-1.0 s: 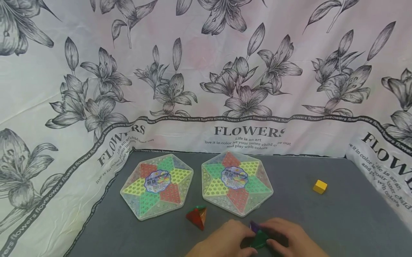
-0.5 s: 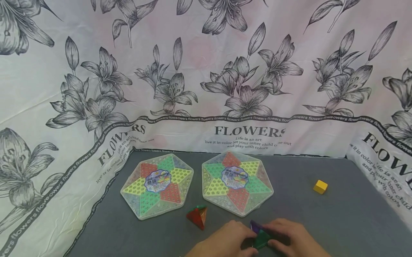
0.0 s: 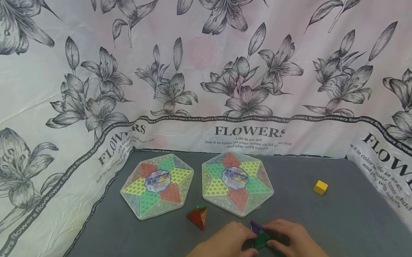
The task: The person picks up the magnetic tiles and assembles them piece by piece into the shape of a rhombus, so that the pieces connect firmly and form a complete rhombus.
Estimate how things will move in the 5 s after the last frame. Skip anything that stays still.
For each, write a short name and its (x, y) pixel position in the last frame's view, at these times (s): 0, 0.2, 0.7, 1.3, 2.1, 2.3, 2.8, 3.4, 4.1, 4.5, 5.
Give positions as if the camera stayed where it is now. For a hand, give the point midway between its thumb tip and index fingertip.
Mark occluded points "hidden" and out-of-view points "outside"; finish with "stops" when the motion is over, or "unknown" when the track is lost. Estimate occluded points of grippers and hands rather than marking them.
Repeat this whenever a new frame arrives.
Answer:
purple and green magnetic tile pyramid: (259, 236) (260, 236) (260, 237) (263, 237) (264, 237) (262, 237) (253, 238) (246, 238) (245, 238) (243, 238) (241, 236)
red and orange magnetic tile pyramid: (198, 217) (198, 217) (198, 217) (198, 217) (200, 218) (204, 221) (221, 232) (232, 236) stops
left hand: (261, 245) (260, 245) (234, 234) (195, 210) (204, 213) (207, 216) (225, 226) (234, 231) stops
right hand: (267, 235) (267, 234) (268, 234) (272, 234) (272, 234) (271, 234) (261, 235) (253, 235) (252, 235) (251, 232) (249, 228)

